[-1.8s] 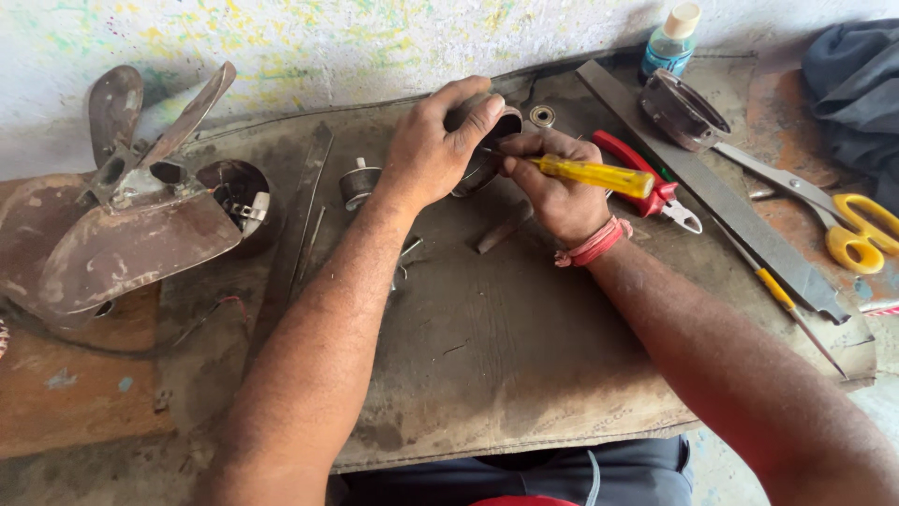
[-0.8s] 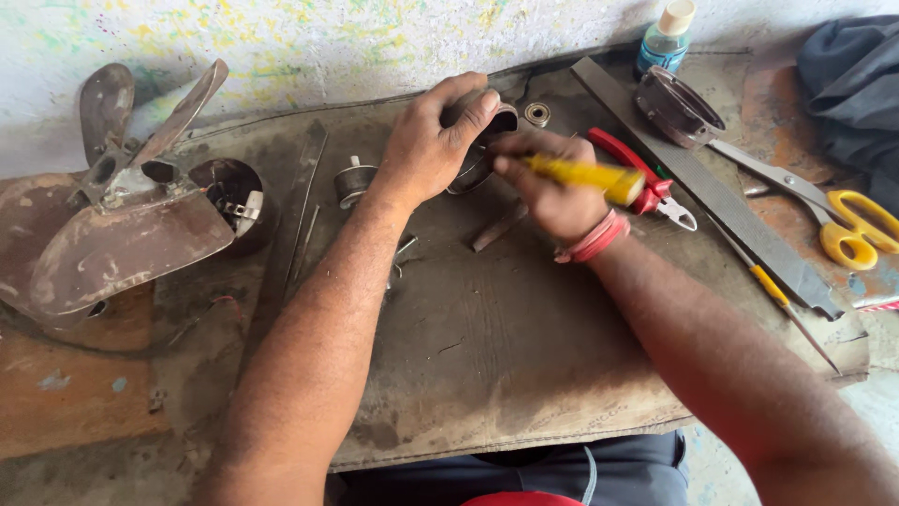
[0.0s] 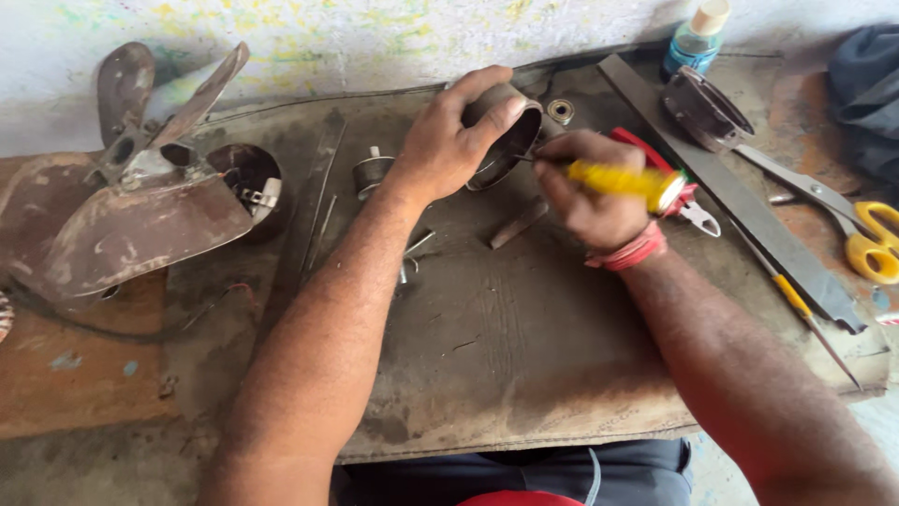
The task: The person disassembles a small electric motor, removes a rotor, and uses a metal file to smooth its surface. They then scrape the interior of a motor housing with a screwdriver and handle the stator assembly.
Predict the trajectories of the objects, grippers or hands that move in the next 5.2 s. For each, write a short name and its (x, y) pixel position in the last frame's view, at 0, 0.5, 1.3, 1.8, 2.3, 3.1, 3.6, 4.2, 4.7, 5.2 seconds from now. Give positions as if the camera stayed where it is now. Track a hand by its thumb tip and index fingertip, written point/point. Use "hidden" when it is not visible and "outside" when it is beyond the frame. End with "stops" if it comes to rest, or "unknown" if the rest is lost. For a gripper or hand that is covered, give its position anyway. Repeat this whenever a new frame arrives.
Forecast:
yellow-handled screwdriver: (604, 177) (606, 176) (584, 209) (598, 209) (605, 164) (617, 143) stops
small brown roll of sandpaper: (518, 224) (518, 224) (518, 224) (518, 224) (518, 224) (558, 194) (584, 175) hidden hidden hidden
left hand: (518, 111)/(505, 76) (523, 112)/(508, 75) (522, 112)/(508, 78) (523, 113)/(508, 74) (511, 120)/(499, 76) (523, 121)/(505, 79) (508, 112)/(479, 61) (538, 126)/(518, 94) (537, 127)/(517, 98) (535, 131)/(518, 106)
right hand: (546, 164)/(548, 155) (529, 182)/(527, 170) (541, 171)/(542, 163) (551, 170)/(552, 160) (614, 139)/(609, 117) (505, 255)/(503, 237) (565, 152)/(589, 129) (505, 206)/(484, 179) (499, 205)/(481, 178) (505, 220)/(484, 205)

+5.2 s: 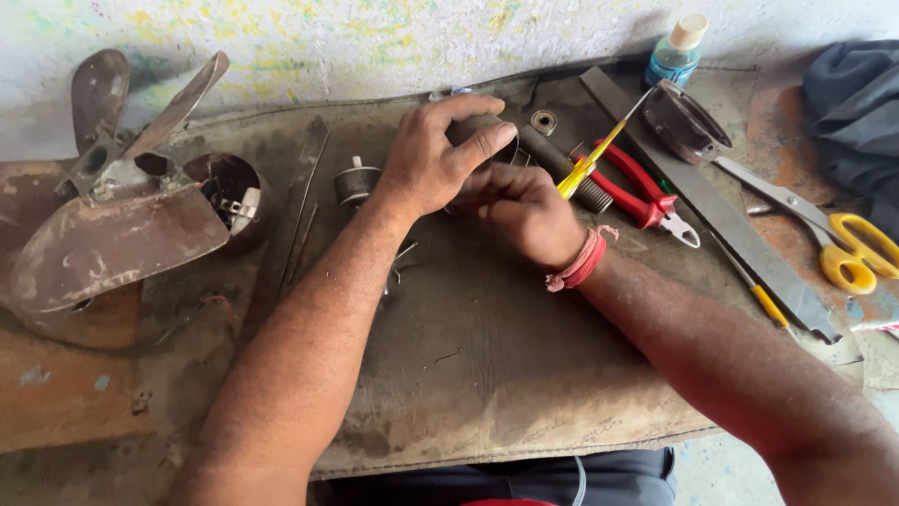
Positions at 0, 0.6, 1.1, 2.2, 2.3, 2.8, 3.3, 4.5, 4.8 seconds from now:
round metal motor housing cup: (480, 148) (476, 143) (474, 140) (461, 151) (463, 148) (467, 154) (464, 152) (460, 159) (461, 142)
left hand: (510, 135)/(495, 109) (510, 135)/(497, 108) (508, 125)/(492, 97) (496, 131)/(486, 108) (494, 130)/(484, 107) (500, 134)/(491, 107) (487, 116)/(481, 99) (494, 128)/(480, 94) (479, 121)/(458, 69)
right hand: (485, 224)/(464, 208) (488, 214)/(469, 195) (482, 226)/(460, 198) (474, 218)/(457, 203) (479, 217)/(459, 203) (460, 209)/(455, 197) (467, 199)/(467, 195) (556, 167)/(542, 160) (591, 157)/(622, 107)

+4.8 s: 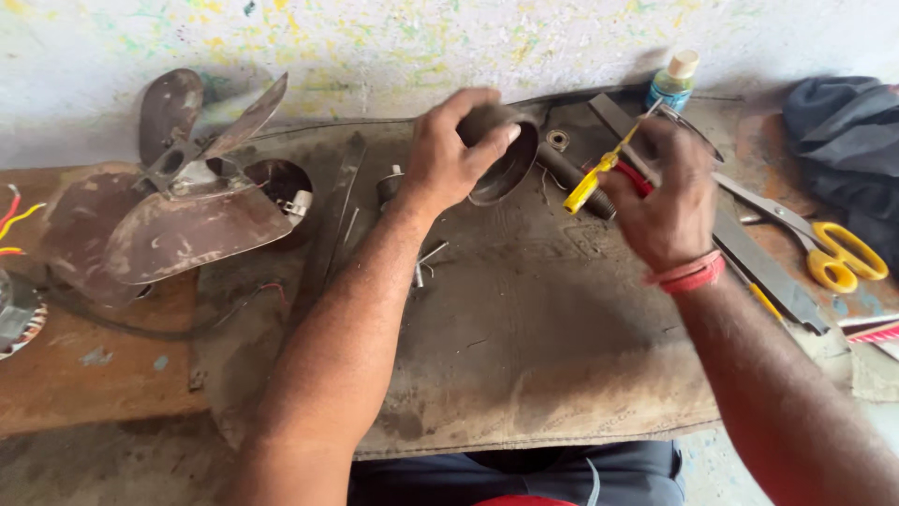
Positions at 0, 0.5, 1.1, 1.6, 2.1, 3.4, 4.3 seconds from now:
round metal motor housing cup: (500, 155) (500, 129) (529, 174) (545, 161) (516, 210) stops
copper-wound stator with wires: (14, 313) (14, 313) (14, 313) (11, 298) hidden (580, 98) (581, 131)
left hand: (513, 139)/(495, 96) (515, 156)/(496, 87) (237, 157)/(187, 118) (76, 302)/(17, 263) (93, 252)/outside (489, 107)/(456, 31) (513, 134)/(493, 69)
right hand: (610, 169)/(637, 128) (591, 138)/(578, 124) (557, 161)/(527, 143) (581, 150)/(546, 127) (529, 188)/(518, 163) (563, 164)/(565, 152) (558, 159)/(562, 131)

